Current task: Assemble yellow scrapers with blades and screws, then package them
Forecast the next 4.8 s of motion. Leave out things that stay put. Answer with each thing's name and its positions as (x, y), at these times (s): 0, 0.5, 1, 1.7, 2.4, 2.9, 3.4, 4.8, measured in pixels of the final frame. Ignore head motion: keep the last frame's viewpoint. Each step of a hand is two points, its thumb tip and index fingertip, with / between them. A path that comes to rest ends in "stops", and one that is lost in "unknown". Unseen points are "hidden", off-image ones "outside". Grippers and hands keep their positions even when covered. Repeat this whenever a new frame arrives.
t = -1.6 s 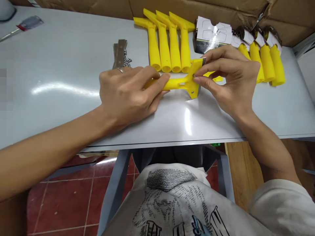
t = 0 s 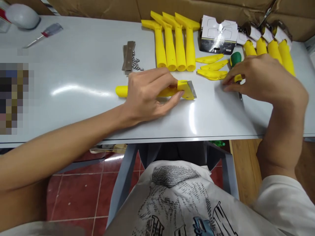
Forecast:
yellow scraper with blade: (157, 92) (147, 90) (147, 93) (139, 87) (137, 89) (136, 90) (136, 90) (168, 97)
small metal screw: hidden (189, 93) (187, 87) (186, 77) (188, 79) stops
small metal screw: hidden hidden hidden (187, 99) (183, 96) (186, 102) (186, 101) (194, 99)
left hand: (180, 92)/(174, 90) (180, 103)/(174, 104) (180, 105)/(176, 104) (184, 95)/(173, 95) unknown
right hand: (232, 84)/(226, 85) (191, 97)/(189, 98) (182, 102)/(184, 100) (186, 102)/(184, 105) (191, 109)/(178, 99) (184, 105)/(187, 106) (157, 126)/(157, 102) (223, 56)/(229, 48)

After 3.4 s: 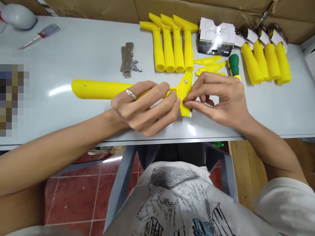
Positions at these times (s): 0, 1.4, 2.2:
yellow scraper with blade: (134, 92) (166, 98) (171, 102)
green and yellow screwdriver: (236, 74) (236, 74) (260, 43)
small metal screw: (186, 81) (185, 83) (194, 89)
small metal screw: (184, 103) (192, 100) (200, 105)
left hand: (176, 105)/(175, 104) (183, 93)/(184, 89) (193, 97)/(190, 91)
right hand: (154, 128)/(155, 104) (221, 58)/(226, 50) (290, 11)/outside

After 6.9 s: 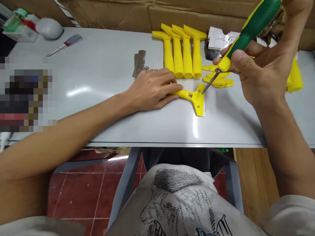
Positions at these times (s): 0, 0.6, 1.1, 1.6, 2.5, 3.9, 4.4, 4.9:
yellow scraper with blade: (176, 92) (175, 92) (176, 92) (175, 92) (178, 93) (178, 90) (179, 91) (180, 102)
green and yellow screwdriver: (239, 46) (231, 54) (230, 54) (227, 54) hidden (229, 57) (227, 57) (238, 57)
small metal screw: (198, 107) (199, 107) (198, 106) (198, 107) (202, 104) (198, 111) (198, 112) (208, 110)
left hand: (178, 97)/(180, 92) (177, 97)/(180, 92) (179, 98)/(180, 93) (180, 96)/(181, 93) (180, 98)/(181, 94) (180, 92)/(187, 92) (180, 94)/(186, 92) (183, 105)/(183, 104)
right hand: (236, 57)/outside (229, 76)/(286, 3) (216, 70)/outside (229, 75)/outside unknown

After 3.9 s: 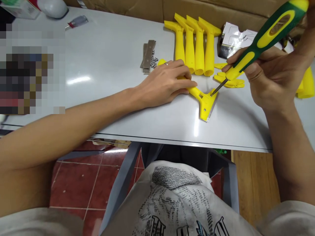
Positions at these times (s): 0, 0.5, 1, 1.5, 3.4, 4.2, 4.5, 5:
yellow scraper with blade: (186, 85) (187, 86) (188, 98) (187, 86) (187, 95) (186, 89) stops
green and yellow screwdriver: (252, 52) (253, 52) (259, 54) (268, 46) (259, 47) (264, 50) (269, 54) (268, 48)
small metal screw: (211, 95) (211, 95) (213, 93) (211, 89) (210, 93) (208, 89) (208, 88) (209, 91)
small metal screw: (205, 109) (205, 110) (217, 109) (209, 105) (211, 108) (207, 103) (206, 103) (206, 106)
left hand: (188, 88)/(195, 88) (188, 89)/(194, 89) (191, 101)/(191, 101) (189, 91)/(190, 88) (188, 93)/(188, 93) (188, 92)/(188, 87) (187, 92)/(188, 86) (188, 94)/(188, 90)
right hand: (217, 75)/(238, 2) (243, 68)/outside (226, 67)/(242, 54) (269, 51)/(278, 13) (234, 82)/outside (236, 74)/(280, 8) (233, 85)/(282, 7) (244, 75)/outside

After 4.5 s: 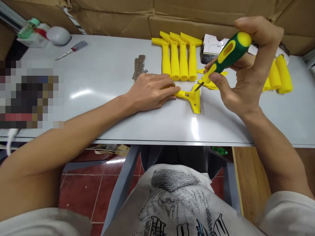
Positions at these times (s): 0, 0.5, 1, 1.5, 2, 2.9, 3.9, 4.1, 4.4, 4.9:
yellow scraper with blade: (175, 92) (173, 94) (173, 92) (172, 91) (171, 88) (175, 101) (175, 104) (174, 102) (168, 85) (154, 83)
green and yellow screwdriver: (220, 62) (213, 59) (203, 64) (205, 67) (206, 74) (212, 66) (257, 58) (242, 78) (239, 87) (239, 87)
small metal screw: (195, 91) (195, 94) (194, 100) (193, 99) (193, 100) (197, 100) hidden hidden hidden (155, 47)
small metal screw: (195, 105) (194, 108) (186, 112) (186, 111) (186, 112) (197, 114) (199, 113) (200, 110) (192, 98) (173, 69)
left hand: (176, 96)/(177, 91) (176, 99)/(177, 95) (171, 92)/(179, 94) (174, 92)/(178, 92) (175, 91)/(177, 95) (177, 101)/(180, 100) (176, 105)/(191, 98) (173, 101)/(194, 93) (170, 95)/(187, 75) (169, 53)/(167, 73)
right hand: (206, 88)/(230, 26) (213, 78)/(253, 12) (216, 84)/(239, 16) (216, 85)/(231, 19) (206, 78)/(209, 43) (211, 64)/(225, 19) (243, 58)/(255, 33) (235, 71)/(235, 60) (228, 64)/(228, 57) (214, 63)/(216, 52)

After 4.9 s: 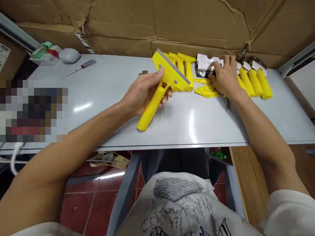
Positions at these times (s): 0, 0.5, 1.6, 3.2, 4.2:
yellow scraper with blade: (159, 94) (152, 82) (160, 58) (198, 107) (250, 75)
black and white packaging card: (209, 66) (236, 45) (202, 81) (185, 95) (240, 56)
small metal screw: (160, 66) hidden (143, 33) hidden hidden
small metal screw: (175, 82) (161, 62) hidden hidden hidden
left hand: (172, 71)/(170, 86) (146, 44)/(153, 60) (140, 57)/(139, 55) (182, 90)/(174, 92) (174, 89)/(171, 83)
right hand: (208, 75)/(208, 65) (233, 40)/(234, 64) (197, 82)/(210, 72) (180, 105)/(187, 64) (239, 60)/(242, 53)

